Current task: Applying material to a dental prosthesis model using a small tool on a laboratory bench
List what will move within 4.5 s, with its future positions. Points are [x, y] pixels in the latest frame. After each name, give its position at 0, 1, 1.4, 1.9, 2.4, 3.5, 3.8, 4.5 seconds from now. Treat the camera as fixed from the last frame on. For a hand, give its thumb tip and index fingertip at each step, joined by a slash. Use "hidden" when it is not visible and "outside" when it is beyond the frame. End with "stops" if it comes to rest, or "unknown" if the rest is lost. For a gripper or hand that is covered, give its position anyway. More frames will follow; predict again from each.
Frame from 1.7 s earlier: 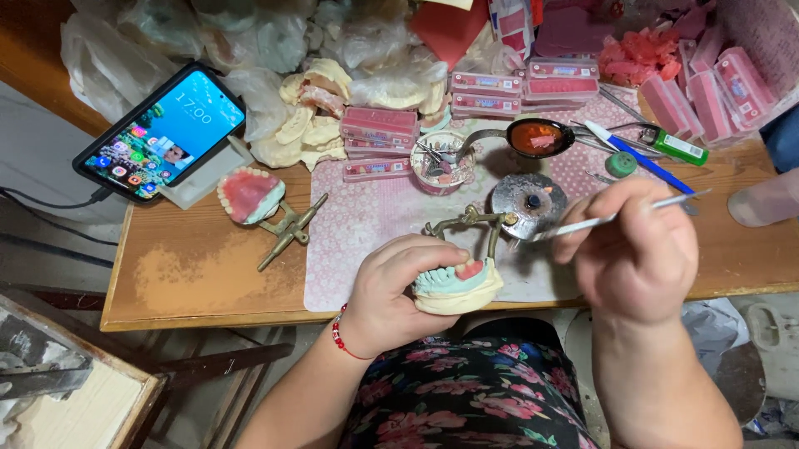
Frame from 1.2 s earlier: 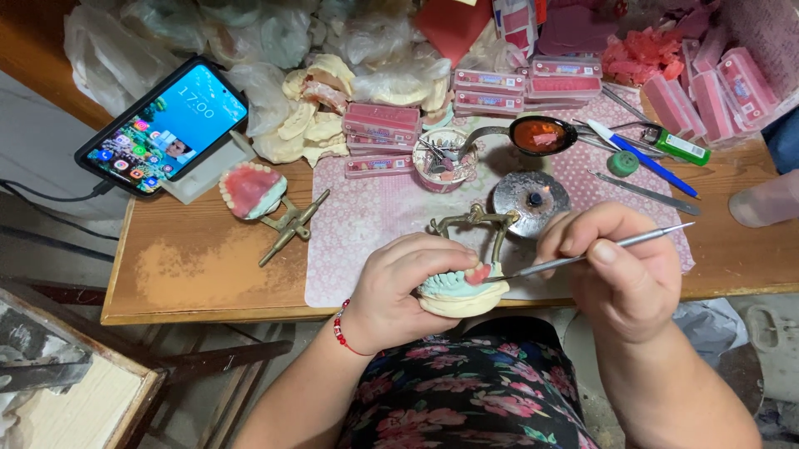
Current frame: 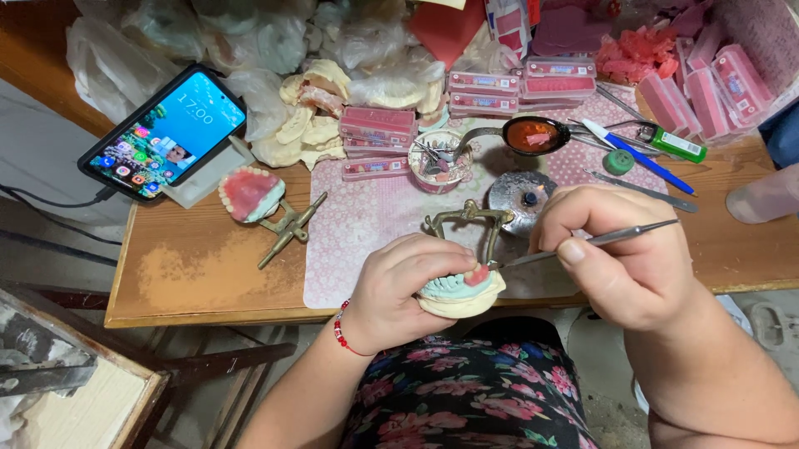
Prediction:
lower denture model on brass articulator: [461, 277] [465, 280] [461, 276] [454, 274] [451, 248] [456, 237] stops
slim metal wax carving tool: [584, 244] [526, 270] [532, 273] [492, 257] [663, 168] [561, 246] [566, 272] [632, 156]
left hand: [474, 303]/[473, 266] [459, 340]/[460, 266] [461, 295]/[416, 260] [456, 293]/[438, 276] [433, 267]/[444, 246] [445, 251]/[454, 228] [438, 254]/[459, 228] [443, 263]/[453, 225]
right hand: [564, 240]/[553, 255] [454, 340]/[510, 290] [512, 324]/[518, 261] [507, 302]/[481, 242] [677, 158]/[647, 135] [573, 245]/[550, 241] [563, 276]/[543, 262] [651, 144]/[621, 146]

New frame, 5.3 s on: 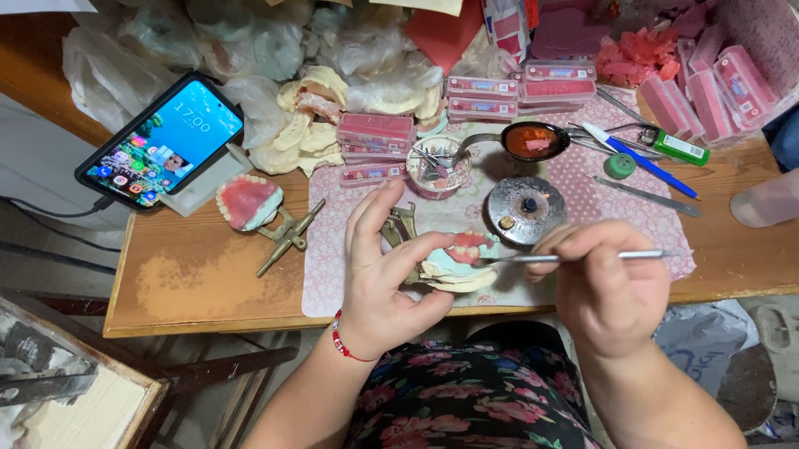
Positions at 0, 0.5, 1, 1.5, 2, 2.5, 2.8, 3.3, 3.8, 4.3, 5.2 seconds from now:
lower denture model on brass articulator: [452, 261] [452, 261] [452, 263] [451, 263] [452, 265] [451, 265] [454, 263] [451, 273] [452, 291] [408, 264] [426, 247]
slim metal wax carving tool: [574, 258] [583, 278] [586, 280] [568, 300] [582, 304] [577, 303] [647, 240] [537, 272] [553, 271] [691, 200] [636, 195]
left hand: [440, 275]/[450, 238] [438, 281]/[450, 239] [439, 284]/[449, 241] [439, 282]/[450, 243] [438, 285]/[449, 244] [440, 286]/[448, 246] [441, 283]/[447, 247] [456, 303]/[436, 273] [414, 355]/[324, 217] [415, 329]/[340, 240] [440, 296]/[372, 240]
right hand: [597, 250]/[568, 252] [589, 282]/[568, 269] [574, 283]/[558, 272] [547, 304]/[532, 288] [561, 299]/[545, 292] [560, 302]/[544, 293] [644, 282]/[600, 239] [458, 346]/[518, 290] [482, 357]/[538, 291] [708, 213]/[713, 135] [667, 178]/[635, 187]

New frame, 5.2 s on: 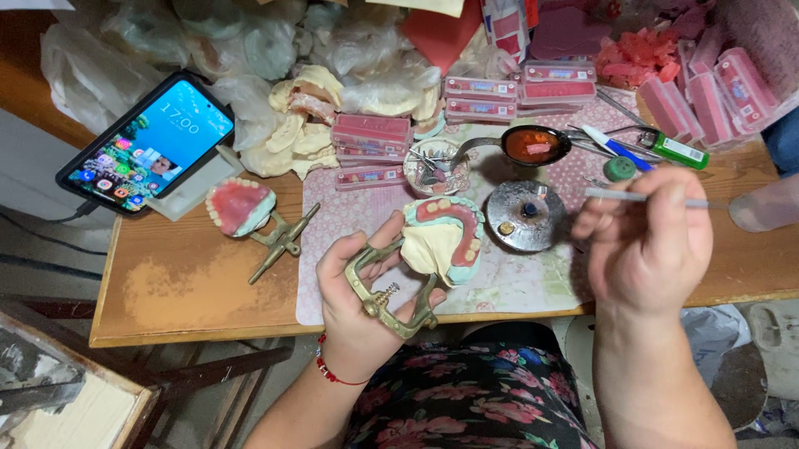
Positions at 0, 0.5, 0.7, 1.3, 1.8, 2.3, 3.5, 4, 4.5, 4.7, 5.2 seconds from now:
lower denture model on brass articulator: [426, 252] [426, 255] [427, 255] [425, 257] [426, 256] [425, 257] [413, 262] stops
slim metal wax carving tool: [643, 198] [564, 281] [569, 289] [569, 281] [560, 291] [561, 274] [631, 171] [627, 201] [539, 270] [552, 287] [633, 239]
left hand: [441, 302]/[370, 244] [443, 306]/[371, 243] [442, 307]/[370, 243] [439, 309]/[365, 239] [441, 310]/[367, 241] [434, 309]/[362, 236] [428, 294]/[380, 270] [432, 307]/[384, 269] [433, 313]/[385, 280] [434, 313]/[387, 283] [427, 320]/[398, 281]
right hand: [676, 181]/[642, 190] [575, 283]/[558, 274] [585, 295]/[568, 284] [595, 280]/[575, 274] [578, 301]/[555, 286] [592, 270]/[564, 267] [660, 158]/[628, 159] [647, 190]/[613, 191] [554, 273]/[531, 262] [564, 298]/[541, 283] [648, 231]/[608, 226]

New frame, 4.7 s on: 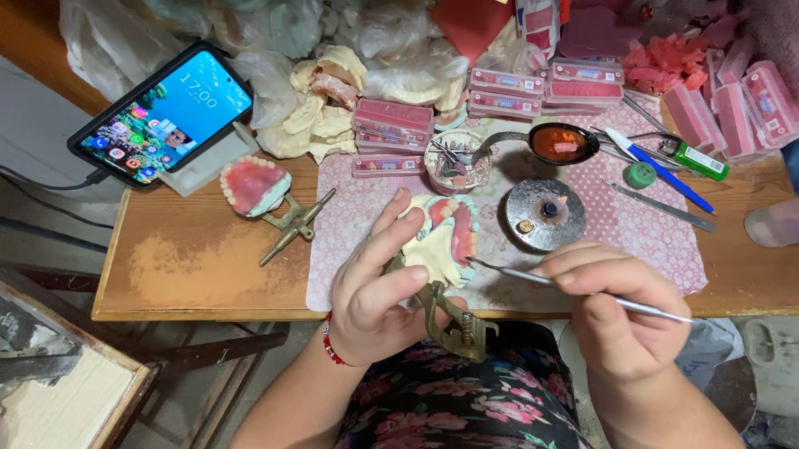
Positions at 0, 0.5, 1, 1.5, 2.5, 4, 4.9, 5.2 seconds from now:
slim metal wax carving tool: [581, 289] [667, 246] [653, 177] [548, 263] [666, 177] [537, 256] [663, 194] [550, 252]
left hand: [457, 308]/[416, 274] [451, 315]/[427, 273] [458, 304]/[435, 253] [448, 306]/[439, 240] [456, 304]/[439, 240] [459, 297]/[431, 238] [459, 303]/[406, 248] [461, 306]/[412, 258]
right hand: [594, 301]/[567, 285] [686, 239]/[639, 231] [679, 168]/[647, 166] [554, 260]/[533, 253] [694, 169]/[665, 167] [526, 253]/[507, 253] [690, 183]/[656, 184] [567, 254]/[542, 243]

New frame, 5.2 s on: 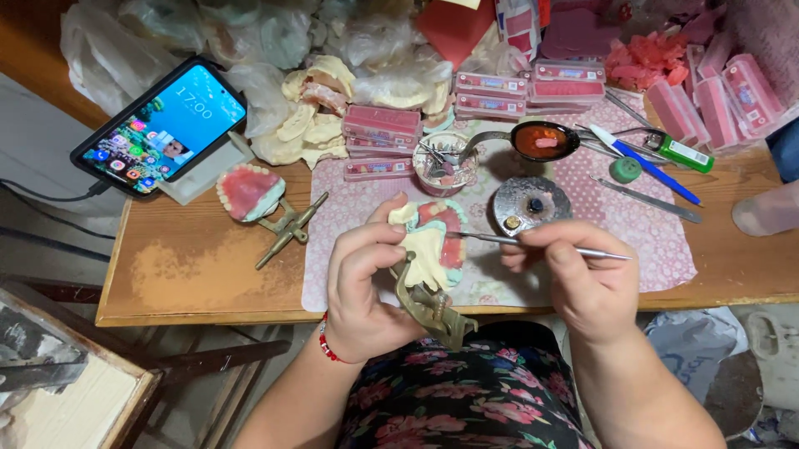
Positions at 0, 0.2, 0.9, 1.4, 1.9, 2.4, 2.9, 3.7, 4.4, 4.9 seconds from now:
slim metal wax carving tool: [537, 244] [540, 264] [639, 169] [644, 186] [610, 214] [530, 238] [522, 238] [651, 184] [628, 193] [527, 240]
left hand: [450, 299]/[399, 253] [446, 297]/[400, 255] [449, 303]/[406, 254] [455, 301]/[413, 251] [454, 292]/[426, 246] [453, 287]/[440, 241] [453, 290]/[439, 241] [449, 293]/[427, 240] [446, 293]/[416, 245] [441, 291]/[415, 242]
right hand: [553, 245]/[530, 237] [551, 266]/[526, 260] [663, 159]/[641, 161] [663, 176]/[640, 179] [635, 206]/[614, 206] [529, 231]/[514, 237] [515, 229]/[502, 238] [650, 165]/[624, 171] [645, 179]/[620, 181] [530, 230]/[512, 237]

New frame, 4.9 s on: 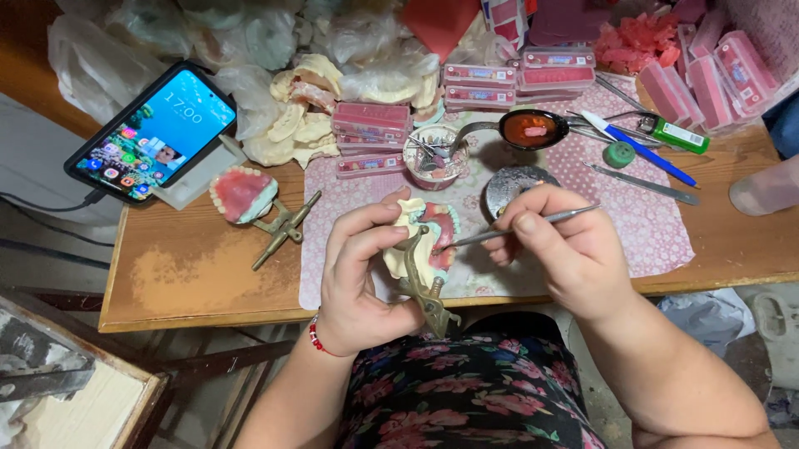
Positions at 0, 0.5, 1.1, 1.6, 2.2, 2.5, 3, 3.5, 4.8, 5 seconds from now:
lower denture model on brass articulator: [421, 252] [418, 256] [419, 257] [415, 246] [422, 237] [421, 240] [420, 240] [415, 229] [419, 242] [421, 247]
slim metal wax carving tool: [518, 228] [514, 227] [510, 247] [637, 147] [598, 199] [524, 228] [529, 237] [513, 266] [618, 190] [548, 229]
left hand: [433, 283]/[403, 235] [415, 288]/[404, 230] [418, 287]/[405, 229] [415, 288]/[393, 218] [409, 266]/[428, 194] [419, 263]/[429, 195] [413, 270]/[430, 196] [416, 267]/[417, 181] [399, 248]/[423, 185] [402, 253]/[430, 191]
right hand: [521, 218]/[503, 226] [515, 218]/[501, 223] [505, 246]/[496, 248] [660, 134]/[638, 137] [609, 186]/[584, 193] [524, 219]/[510, 225] [524, 231]/[506, 231] [507, 269]/[495, 263] [634, 176]/[610, 180] [569, 224]/[547, 221]

